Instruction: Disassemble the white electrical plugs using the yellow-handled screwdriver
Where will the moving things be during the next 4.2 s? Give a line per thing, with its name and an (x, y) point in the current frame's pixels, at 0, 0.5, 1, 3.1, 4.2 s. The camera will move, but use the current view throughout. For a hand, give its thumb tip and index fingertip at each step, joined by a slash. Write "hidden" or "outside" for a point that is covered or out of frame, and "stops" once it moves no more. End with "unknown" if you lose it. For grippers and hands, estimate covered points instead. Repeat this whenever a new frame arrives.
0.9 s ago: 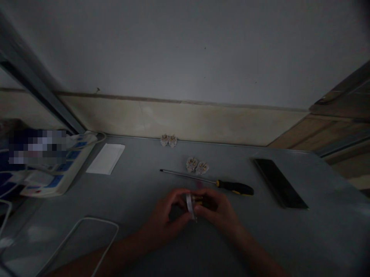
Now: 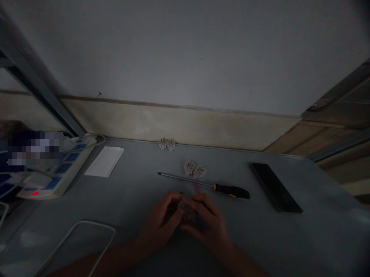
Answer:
black and yellow screwdriver: (216, 188) (216, 188) (216, 188) (270, 128) (269, 149)
left hand: (185, 208)/(187, 205) (182, 209)/(189, 206) (182, 205)/(188, 203) (174, 187)/(174, 190) (179, 197)/(176, 195)
right hand: (184, 224)/(184, 199) (184, 220)/(182, 219) (200, 205)/(204, 214) (319, 85)/(280, 109) (358, 104)/(300, 110)

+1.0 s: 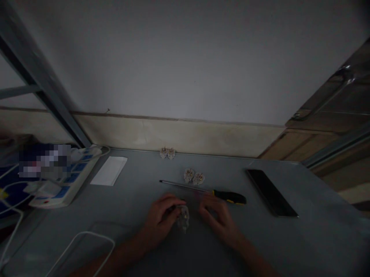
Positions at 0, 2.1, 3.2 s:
black and yellow screwdriver: (215, 193) (243, 140) (247, 155)
left hand: (183, 209)/(188, 208) (175, 193)/(175, 197) (180, 202)/(177, 201)
right hand: (199, 209)/(203, 219) (269, 112)/(250, 126) (295, 124)/(265, 127)

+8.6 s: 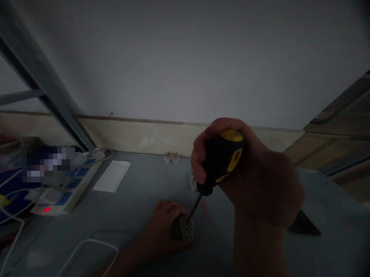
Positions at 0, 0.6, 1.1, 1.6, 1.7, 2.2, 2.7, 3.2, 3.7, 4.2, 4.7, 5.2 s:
black and yellow screwdriver: (213, 169) (216, 170) (217, 171) (215, 168) (217, 169) (226, 177) (230, 170) (232, 169) (231, 173) (222, 167) (218, 165) (216, 172)
left hand: (189, 250)/(188, 217) (187, 248)/(188, 218) (188, 248)/(188, 218) (188, 249)/(188, 218) (187, 249)/(188, 218) (190, 252)/(188, 218) (189, 250)/(188, 219) (190, 250)/(188, 219) (190, 250)/(188, 219) (188, 247)/(188, 216) (186, 242)/(187, 215) (186, 239)/(187, 214)
right hand: (253, 137)/(212, 133) (254, 136)/(219, 137) (259, 138)/(220, 146) (263, 128)/(218, 132) (258, 140)/(226, 135) (295, 145)/(241, 141) (305, 141)/(261, 135) (266, 149)/(261, 136) unknown

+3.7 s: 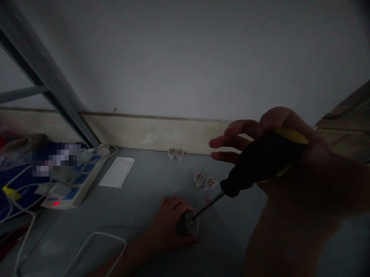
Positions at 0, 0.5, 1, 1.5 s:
black and yellow screwdriver: (249, 171) (237, 164) (233, 163) (235, 171)
left hand: (195, 245)/(194, 215) (194, 243)/(193, 212) (192, 238)/(192, 212) (192, 235)/(192, 211)

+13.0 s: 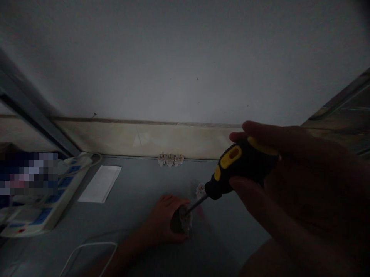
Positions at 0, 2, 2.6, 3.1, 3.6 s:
black and yellow screwdriver: (230, 172) (230, 175) (240, 177) (235, 177) (234, 165)
right hand: (234, 178)/(248, 125) (228, 171)/(247, 138) (307, 187)/(265, 138) (266, 172)/(260, 134) (298, 134)/(264, 130)

